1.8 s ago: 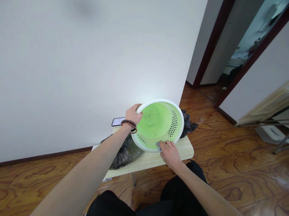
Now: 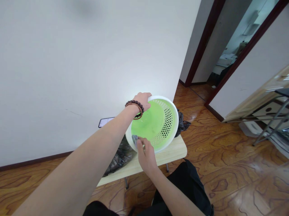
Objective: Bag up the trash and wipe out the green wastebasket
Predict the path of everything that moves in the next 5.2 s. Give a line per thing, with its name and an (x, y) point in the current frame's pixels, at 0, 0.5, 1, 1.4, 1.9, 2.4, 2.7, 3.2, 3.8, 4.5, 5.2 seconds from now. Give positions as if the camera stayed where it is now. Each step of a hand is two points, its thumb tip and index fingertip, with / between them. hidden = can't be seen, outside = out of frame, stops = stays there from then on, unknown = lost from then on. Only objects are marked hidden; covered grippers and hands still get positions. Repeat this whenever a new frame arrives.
small gray cloth: (135, 140) (156, 147) (147, 149) (138, 143) (145, 146) (156, 139) (156, 145) (155, 144) (152, 142) (157, 136) (151, 135)
right hand: (141, 143)/(136, 142) (158, 150)/(155, 148) (153, 154)/(148, 149) (142, 149)/(139, 144) (145, 149)/(147, 141) (157, 143)/(156, 133) (158, 146)/(157, 142) (158, 147)/(157, 143) (156, 142)/(153, 140) (162, 137)/(161, 136) (156, 136)/(151, 135)

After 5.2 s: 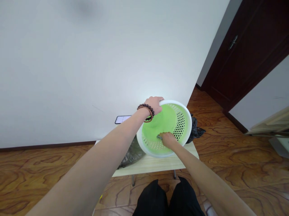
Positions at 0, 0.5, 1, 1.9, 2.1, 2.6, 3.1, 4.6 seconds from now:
small gray cloth: (159, 136) (161, 148) (160, 149) (158, 150) (155, 147) (161, 147) (157, 141) (159, 148)
left hand: (159, 108)/(164, 105) (160, 108)/(164, 105) (160, 108)/(164, 105) (154, 109)/(158, 105) (152, 111)/(153, 106) (152, 111)/(153, 98) (157, 110)/(163, 107) (156, 111)/(162, 108)
right hand: (165, 139)/(160, 137) (169, 153)/(159, 147) unknown

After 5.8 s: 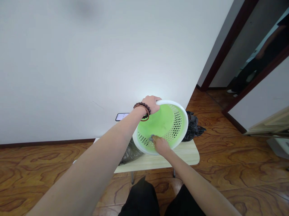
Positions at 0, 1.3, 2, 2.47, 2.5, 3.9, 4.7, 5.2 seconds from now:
small gray cloth: (152, 139) (161, 142) (153, 127) (156, 132) (156, 132) (159, 126) (156, 137) (155, 140)
left hand: (157, 108)/(163, 104) (154, 106)/(161, 98) (156, 109)/(162, 103) stops
right hand: (156, 141)/(153, 138) (164, 151)/(160, 142) (155, 129)/(155, 128) (158, 133)/(157, 132) (158, 132)/(157, 131) (161, 129)/(159, 129) (161, 135)/(158, 135) (160, 143)/(155, 140)

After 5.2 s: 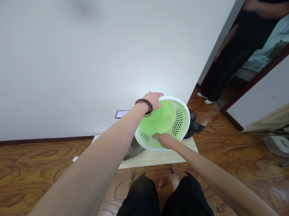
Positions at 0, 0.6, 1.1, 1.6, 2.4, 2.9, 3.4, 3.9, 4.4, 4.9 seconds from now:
small gray cloth: (155, 137) (156, 140) (160, 141) (156, 134) (155, 124) (163, 145) (155, 133) (163, 150) (154, 134) (161, 149)
right hand: (160, 140)/(155, 137) (156, 141)/(155, 141) (161, 140)/(158, 136) (161, 136)/(156, 135) (160, 127)/(155, 123) (168, 146)/(159, 144) (160, 136)/(155, 134) (171, 152)/(161, 148) (159, 137)/(154, 132) (168, 151)/(160, 147)

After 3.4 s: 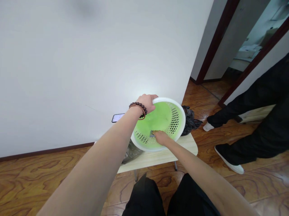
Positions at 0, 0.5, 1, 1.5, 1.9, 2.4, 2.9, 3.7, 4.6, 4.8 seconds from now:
small gray cloth: (152, 133) (161, 150) (152, 134) (158, 149) (152, 135) (157, 148) (152, 135) (154, 130) (155, 129) (150, 135)
right hand: (158, 136)/(153, 135) (169, 151)/(159, 148) (157, 138)/(152, 133) (166, 150)/(158, 147) (156, 138)/(151, 132) (165, 153)/(155, 148) (157, 138)/(151, 132) (160, 134)/(153, 128) (161, 134)/(154, 127) (155, 138)/(149, 132)

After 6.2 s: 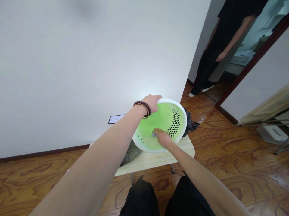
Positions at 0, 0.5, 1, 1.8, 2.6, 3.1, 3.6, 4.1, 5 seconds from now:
small gray cloth: (154, 133) (160, 154) (154, 135) (156, 139) (159, 151) (155, 133) (158, 148) (156, 137) (154, 137)
right hand: (161, 136)/(153, 131) (168, 160)/(157, 153) (160, 137)/(153, 132) (161, 140)/(156, 136) (167, 154)/(156, 148) (159, 136)/(154, 130) (166, 150)/(155, 147) (161, 141)/(154, 136) (159, 142)/(152, 135)

